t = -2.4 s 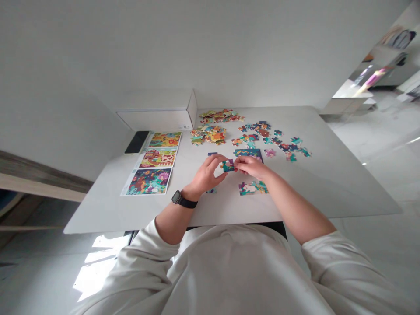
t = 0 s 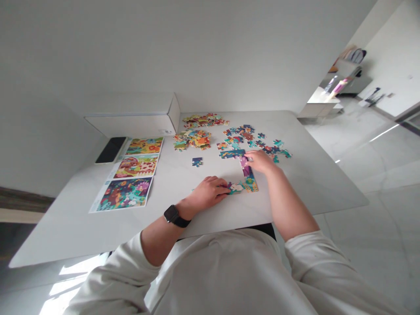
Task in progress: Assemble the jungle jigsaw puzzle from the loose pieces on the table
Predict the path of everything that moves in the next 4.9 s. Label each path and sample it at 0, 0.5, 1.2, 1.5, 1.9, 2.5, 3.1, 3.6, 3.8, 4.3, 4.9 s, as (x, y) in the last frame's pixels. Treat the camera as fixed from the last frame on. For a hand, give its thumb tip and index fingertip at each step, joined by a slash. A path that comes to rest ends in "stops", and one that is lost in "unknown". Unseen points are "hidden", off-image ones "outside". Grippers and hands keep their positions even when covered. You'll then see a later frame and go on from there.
teal and purple flower puzzle piece: (230, 188) (221, 190) stops
left hand: (226, 195)/(231, 193) (199, 169)/(201, 164) (204, 185)/(207, 165) (205, 194)/(208, 167) (207, 192)/(210, 167) (199, 169)/(200, 158) (205, 172)/(208, 165) (202, 170)/(204, 163) (199, 169)/(201, 161) stops
right hand: (247, 163)/(241, 159) (246, 158)/(242, 155) (246, 157)/(243, 154) (246, 157)/(243, 154) (246, 158)/(243, 155) (237, 162)/(233, 160) (237, 162)/(233, 160) (236, 162)/(233, 160) (236, 163)/(232, 161) (234, 164)/(231, 161) (267, 149)/(260, 145)

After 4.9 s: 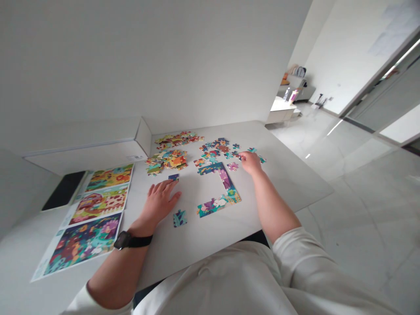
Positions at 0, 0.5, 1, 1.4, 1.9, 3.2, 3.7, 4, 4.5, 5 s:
dark blue corner puzzle piece: hidden hidden hidden hidden hidden (221, 142) (224, 141) (223, 140) (171, 163) (167, 178)
left hand: (178, 192)/(179, 183) (177, 192)/(177, 182) (177, 191)/(176, 181) (176, 188)/(178, 182) (176, 188)/(179, 183) (217, 142)/(218, 142) (223, 143)/(221, 139) (220, 139)/(220, 138) (169, 165)/(162, 163) (161, 179)/(158, 178)
right hand: (243, 158)/(237, 156) (243, 160)/(239, 155) (249, 158)/(247, 150) (263, 138)/(260, 132) (257, 152)/(254, 151) (241, 152)/(236, 151) (241, 151)/(236, 151) (242, 151)/(237, 151) (240, 154)/(235, 155) (247, 141)/(243, 139)

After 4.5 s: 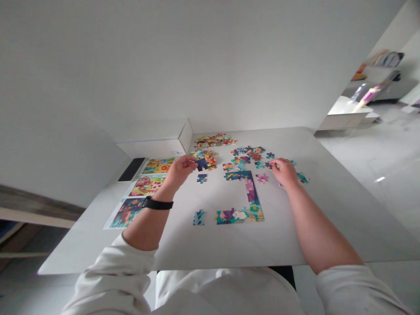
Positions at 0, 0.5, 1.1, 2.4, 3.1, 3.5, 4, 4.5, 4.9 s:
dark blue corner puzzle piece: (201, 164) (196, 176) (194, 176) (198, 179) stops
left hand: (200, 166)/(194, 162) (191, 177)/(189, 175) (187, 176)/(189, 172) (198, 187)/(202, 182) (193, 180)/(198, 177) (195, 179)/(199, 176) (193, 177)/(196, 174) (194, 178)/(198, 175) (195, 178)/(199, 178)
right hand: (274, 165)/(269, 165) (285, 152)/(281, 150) (238, 176)/(234, 176) (236, 179)/(231, 180) (235, 179)/(229, 181) (243, 173)/(237, 172) (283, 153)/(280, 148) (264, 152)/(260, 148) (272, 154)/(269, 149)

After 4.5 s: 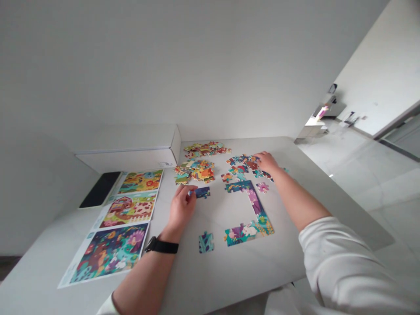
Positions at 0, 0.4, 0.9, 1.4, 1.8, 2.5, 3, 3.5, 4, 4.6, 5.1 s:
red and teal puzzle piece: hidden hidden hidden hidden hidden hidden hidden hidden (252, 163) (251, 163) (228, 179)
right hand: (258, 160)/(253, 156) (265, 162)/(260, 157) (262, 162)/(255, 159) (250, 166)/(241, 163) (257, 167)/(249, 164) (256, 174)/(253, 171) (253, 171)/(247, 168) (248, 168)/(243, 163) (250, 166)/(250, 166) (249, 165)/(253, 163) (230, 177)/(229, 170)

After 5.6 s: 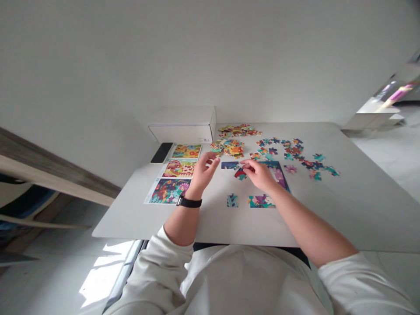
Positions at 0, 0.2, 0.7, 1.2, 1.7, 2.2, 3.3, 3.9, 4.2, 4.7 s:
red and teal puzzle piece: (240, 174) (239, 175) (237, 171) (241, 167) (240, 168) (237, 172) (232, 190) (232, 191) (224, 192) (225, 192)
light blue leaf corner puzzle piece: (233, 201) (233, 201) (233, 201) (233, 201) (233, 201) (233, 201) (233, 201) (231, 202) (223, 203) (225, 203)
left hand: (224, 163)/(222, 160) (235, 174)/(232, 174) (236, 173)/(231, 174) (218, 158)/(216, 159) (228, 172)/(228, 163) (232, 178)/(236, 170) (230, 195)/(231, 186) (229, 200)/(229, 187) (222, 200)/(221, 188) (223, 198)/(222, 187)
right hand: (242, 170)/(238, 166) (242, 169)/(239, 165) (243, 166)/(242, 161) (244, 165)/(245, 166) (244, 167)/(245, 167) (241, 170)/(242, 170) (237, 190)/(236, 187) (236, 190)/(235, 186) (238, 186)/(236, 183) (244, 176)/(243, 174)

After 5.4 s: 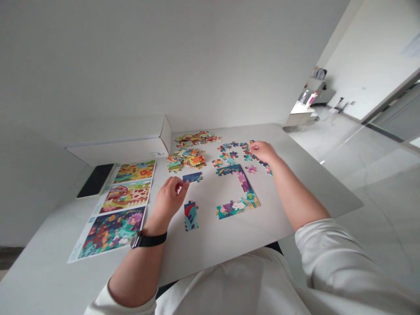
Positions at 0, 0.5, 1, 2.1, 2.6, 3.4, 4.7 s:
dark purple edge puzzle piece: hidden (233, 155) (233, 151) (192, 183) (195, 179) (189, 187) (188, 187)
left hand: (186, 182)/(181, 188) (179, 178)/(177, 185) (175, 176)/(175, 181) (189, 184)/(186, 186) (179, 180)/(181, 180) (183, 194)/(186, 183) (186, 189)/(189, 184)
right hand: (250, 152)/(249, 151) (237, 158)/(235, 155) (230, 152)/(235, 149) (197, 187)/(197, 181) (200, 183)/(197, 179) (192, 190)/(189, 187) (225, 143)/(222, 138)

